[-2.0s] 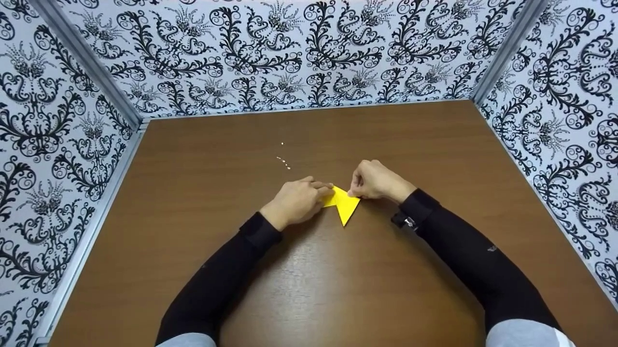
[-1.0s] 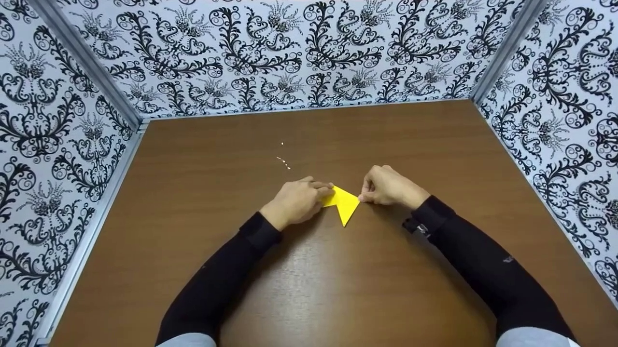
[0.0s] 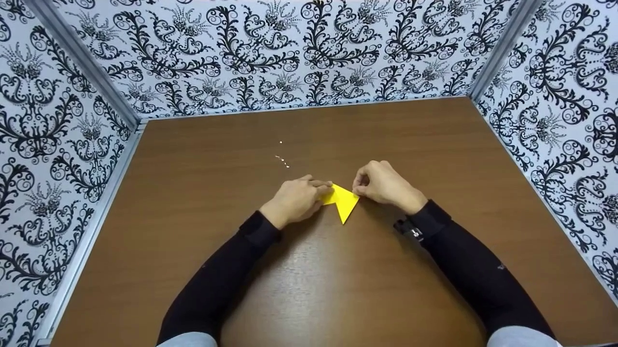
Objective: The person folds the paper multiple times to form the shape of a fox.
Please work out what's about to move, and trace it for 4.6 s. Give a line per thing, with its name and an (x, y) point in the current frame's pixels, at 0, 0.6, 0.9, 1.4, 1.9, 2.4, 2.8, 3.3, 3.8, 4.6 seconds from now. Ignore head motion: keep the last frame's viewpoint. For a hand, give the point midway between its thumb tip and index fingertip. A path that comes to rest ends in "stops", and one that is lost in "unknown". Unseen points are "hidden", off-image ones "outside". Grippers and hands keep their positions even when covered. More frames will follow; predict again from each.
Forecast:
yellow origami paper: (339, 199) (338, 199) (337, 199) (333, 196) (325, 196) stops
left hand: (329, 199) (329, 200) (329, 200) (323, 198) (296, 194) (296, 197) (297, 197) (299, 194) (299, 190) (301, 189)
right hand: (356, 194) (343, 194) stops

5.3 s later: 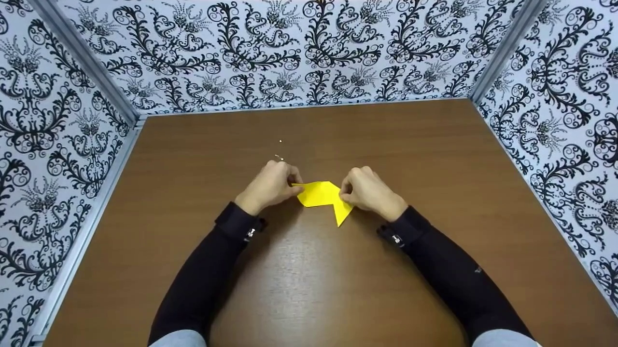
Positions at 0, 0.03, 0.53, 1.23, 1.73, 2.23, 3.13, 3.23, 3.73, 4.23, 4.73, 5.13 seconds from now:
yellow origami paper: (325, 196) (325, 196) (331, 197) (334, 200) (336, 200) (337, 201) (334, 204) stops
left hand: (304, 191) (305, 192) (315, 200) (324, 207) (327, 209) (329, 211) (331, 219) (331, 220) (330, 220) (331, 219) (331, 218) (325, 202)

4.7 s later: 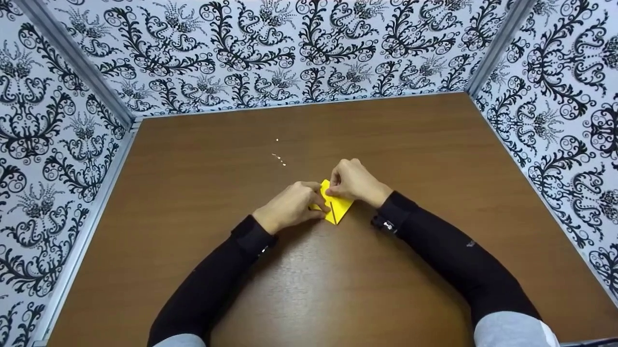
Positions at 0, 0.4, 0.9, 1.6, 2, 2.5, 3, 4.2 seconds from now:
left hand: (329, 216) (324, 199) (323, 190) (324, 189) (325, 189) (321, 196) (317, 199) (309, 211)

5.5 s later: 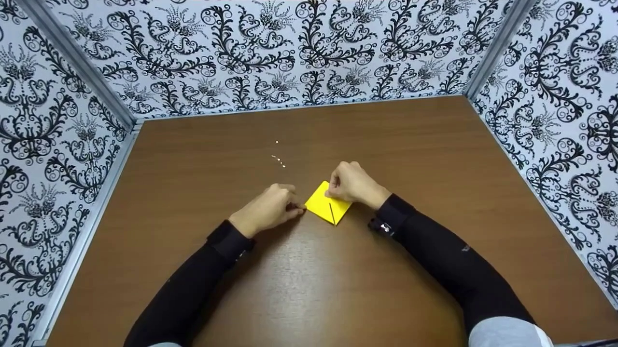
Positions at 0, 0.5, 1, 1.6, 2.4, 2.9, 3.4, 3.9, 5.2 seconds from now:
yellow origami paper: (328, 203) (330, 204) (331, 204) (332, 203) (334, 202) (334, 202) (334, 202) (334, 200) (329, 163)
left hand: (305, 213) (315, 209) (324, 212) (331, 227) unknown
right hand: (332, 197) (331, 197) (332, 197) (331, 197) (331, 184) (330, 186) (328, 186) (329, 184) (334, 147)

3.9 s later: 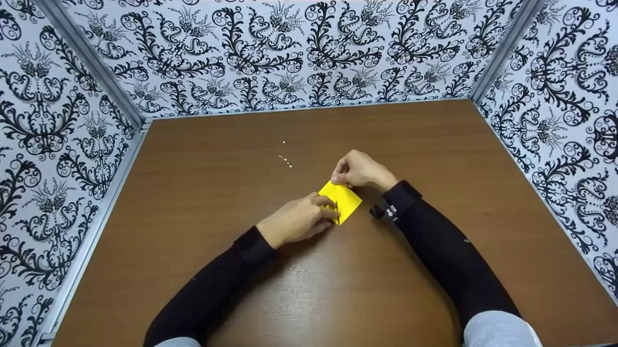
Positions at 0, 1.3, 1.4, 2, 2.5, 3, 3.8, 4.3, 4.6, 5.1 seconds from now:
yellow origami paper: (340, 200) (336, 163) (335, 159) (329, 162) (324, 174) (327, 184) stops
left hand: (337, 226) (311, 188) (309, 187) (300, 180) (295, 177) (296, 178) (298, 180) (303, 182) (316, 191) (332, 217)
right hand: (335, 184) (341, 147) (341, 145) (337, 156) (336, 182) (337, 205) (343, 188) (345, 193) stops

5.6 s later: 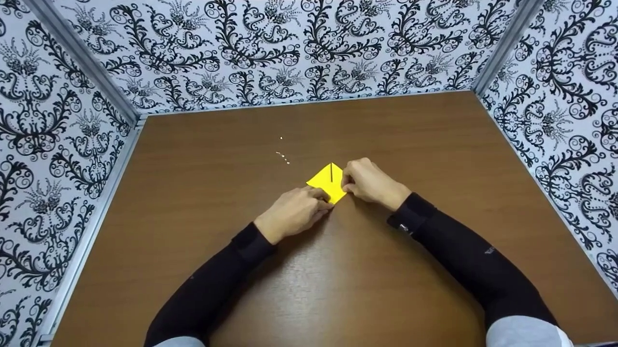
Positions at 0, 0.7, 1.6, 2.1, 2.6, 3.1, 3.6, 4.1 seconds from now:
left hand: (332, 213) (319, 202) (310, 198) (322, 191) (329, 193) (330, 199) stops
right hand: (344, 190) (345, 191) (345, 191) (344, 191) (346, 191) (342, 195) (337, 204) (340, 201)

